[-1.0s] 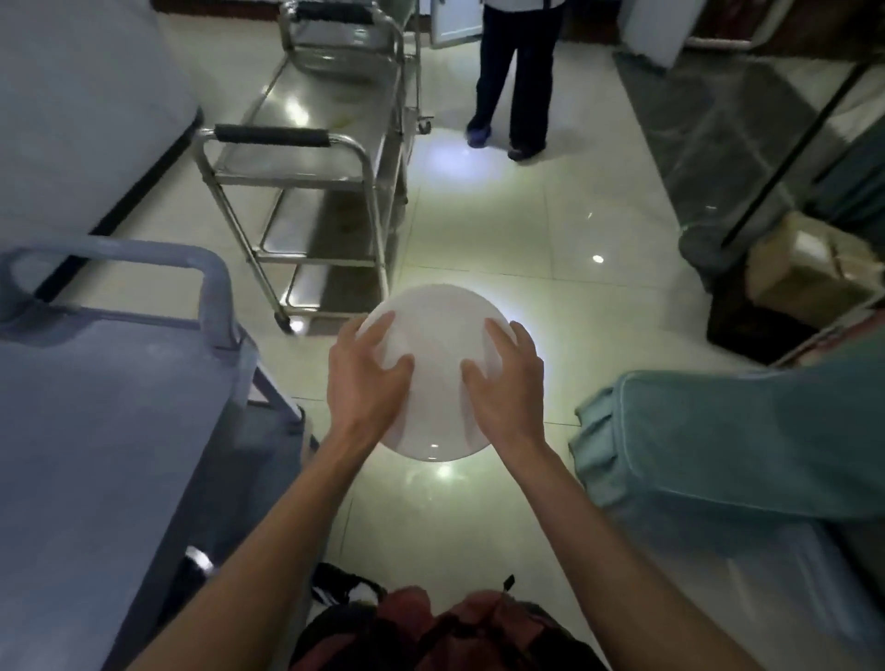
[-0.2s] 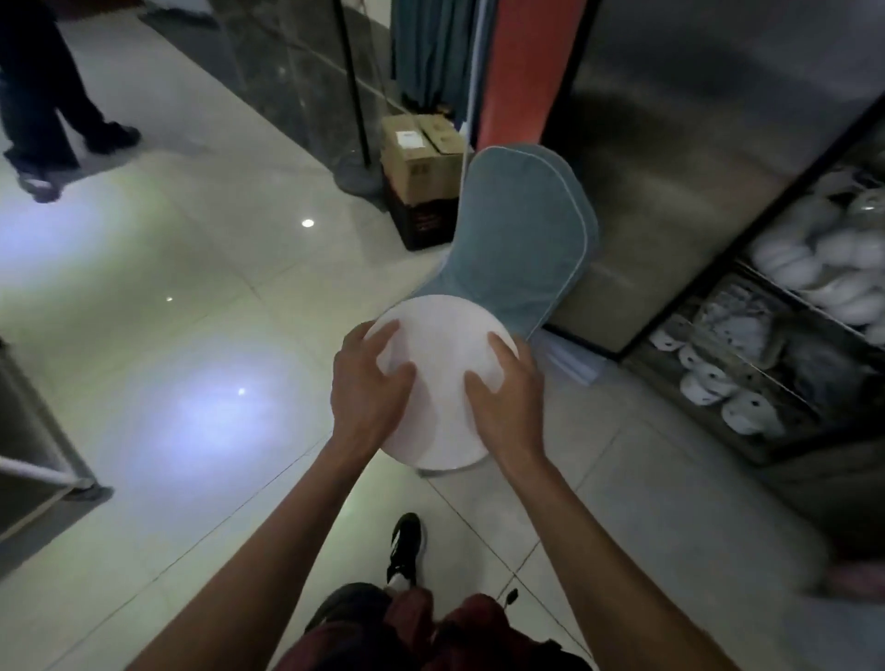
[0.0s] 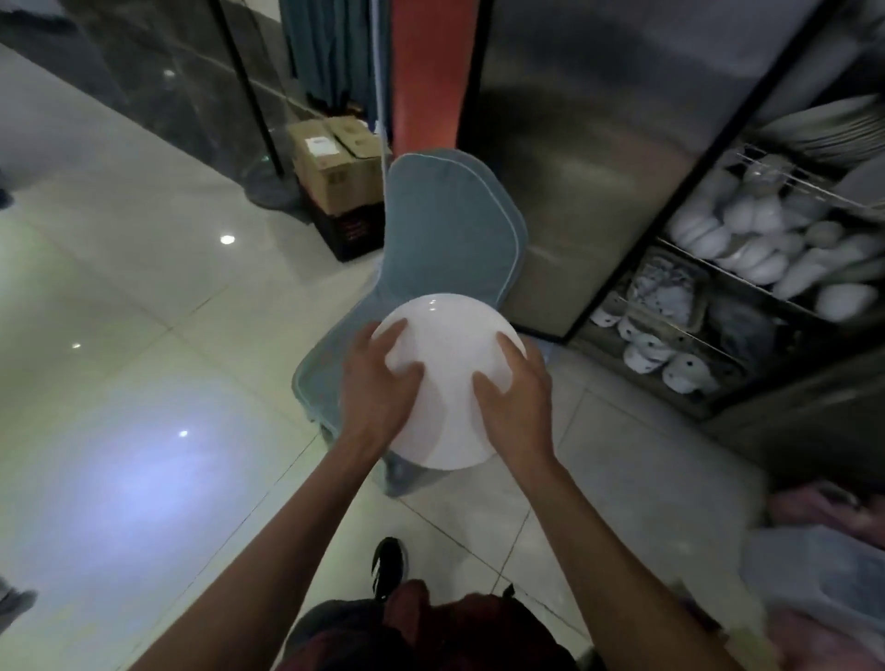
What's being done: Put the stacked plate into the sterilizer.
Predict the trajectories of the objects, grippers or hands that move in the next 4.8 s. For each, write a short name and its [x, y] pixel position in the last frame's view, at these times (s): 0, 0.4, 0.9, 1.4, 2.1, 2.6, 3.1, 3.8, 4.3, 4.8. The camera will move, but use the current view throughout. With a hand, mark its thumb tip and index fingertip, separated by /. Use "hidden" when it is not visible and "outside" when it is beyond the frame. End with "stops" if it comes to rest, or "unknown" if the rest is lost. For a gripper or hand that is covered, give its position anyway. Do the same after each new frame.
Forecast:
stack of white plates: [445, 380] [586, 357] [747, 315] [795, 255] [856, 197] outside outside outside outside outside
left hand: [417, 361]/[401, 320] [567, 336]/[567, 297] [727, 293]/[731, 258] [776, 235]/[780, 207] [837, 184]/[839, 160] outside outside outside/[873, 178] [862, 192]/[871, 182] [872, 188]/[866, 186]
right hand: [484, 372]/[504, 334] [622, 361]/[653, 338] [781, 324]/[816, 307] [831, 269]/[877, 246] outside outside outside outside outside outside

